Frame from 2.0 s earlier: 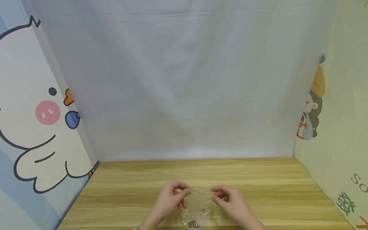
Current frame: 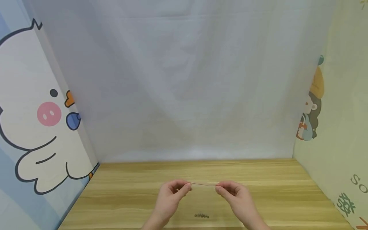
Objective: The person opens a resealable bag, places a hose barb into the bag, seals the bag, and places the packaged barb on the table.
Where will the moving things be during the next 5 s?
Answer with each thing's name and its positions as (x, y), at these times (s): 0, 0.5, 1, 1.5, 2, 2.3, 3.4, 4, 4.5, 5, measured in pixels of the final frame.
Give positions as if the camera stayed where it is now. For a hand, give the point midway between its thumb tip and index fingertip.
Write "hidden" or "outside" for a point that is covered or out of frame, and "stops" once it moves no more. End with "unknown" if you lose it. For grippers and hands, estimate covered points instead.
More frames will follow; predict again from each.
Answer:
clear resealable bag with hose barb: (202, 201) (205, 199) (205, 200) (202, 203) (203, 204) (203, 204) (203, 209) (205, 211) (205, 213) (203, 214)
left hand: (189, 181) (191, 182) (192, 184) (193, 185) (194, 186) (196, 186) (199, 190) (200, 192) (201, 192) (202, 196)
right hand: (212, 183) (212, 182) (211, 183) (207, 187) (208, 187) (208, 188) (205, 192) (204, 193) (203, 195) (202, 197)

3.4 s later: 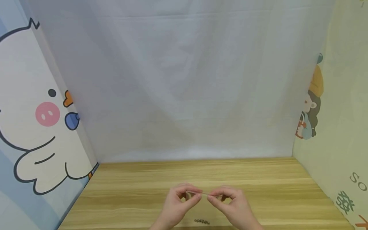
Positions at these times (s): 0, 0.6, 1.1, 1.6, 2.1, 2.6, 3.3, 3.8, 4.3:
left hand: (199, 190) (199, 192) (201, 191) (202, 195) (198, 189) (197, 189) (194, 184) stops
right hand: (204, 191) (204, 193) (203, 194) (202, 196) (205, 192) (207, 191) (208, 189) (209, 193) (209, 184)

